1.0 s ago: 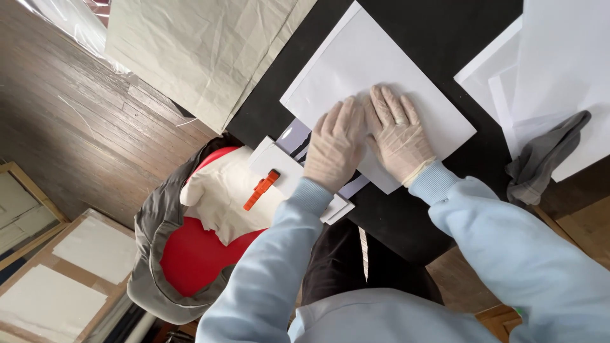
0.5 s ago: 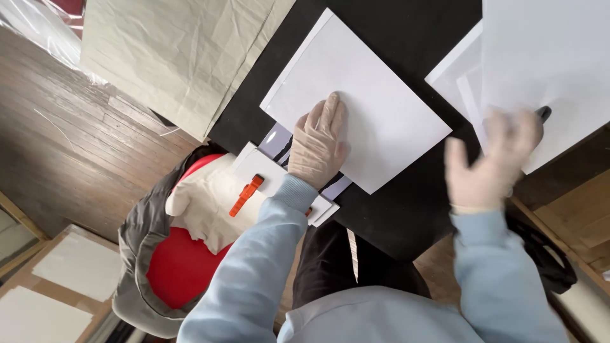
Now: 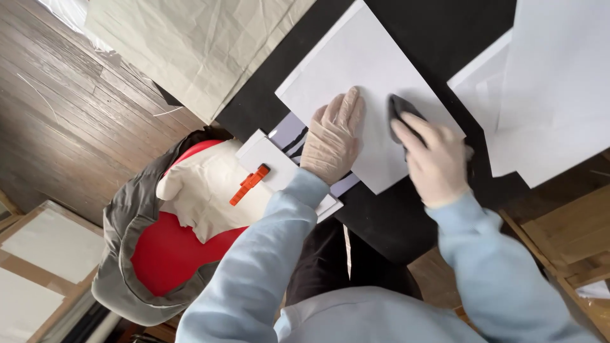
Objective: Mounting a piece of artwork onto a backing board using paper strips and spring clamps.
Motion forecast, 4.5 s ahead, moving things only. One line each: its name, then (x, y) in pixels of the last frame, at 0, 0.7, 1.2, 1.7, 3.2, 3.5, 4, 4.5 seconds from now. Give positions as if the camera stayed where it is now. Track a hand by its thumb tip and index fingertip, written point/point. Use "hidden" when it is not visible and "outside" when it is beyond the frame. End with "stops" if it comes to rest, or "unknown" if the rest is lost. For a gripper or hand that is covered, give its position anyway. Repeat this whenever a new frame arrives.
dark grey cloth: (416, 124) (366, 61) (428, 121) (464, 171) (409, 79) (443, 131) (477, 194) (490, 210)
left hand: (352, 139)/(359, 96) (356, 137)/(359, 98) (358, 142)/(360, 101) (358, 139)/(361, 99) (360, 140)/(366, 99) (362, 141)/(367, 101) (361, 140)/(365, 104) (361, 145)/(365, 108)
right hand: (416, 145)/(402, 121) (360, 86)/(344, 74) (412, 140)/(394, 124) (456, 184)/(441, 168) (381, 96)/(365, 74) (425, 147)/(405, 125) (461, 203)/(457, 183) (413, 155)/(465, 113)

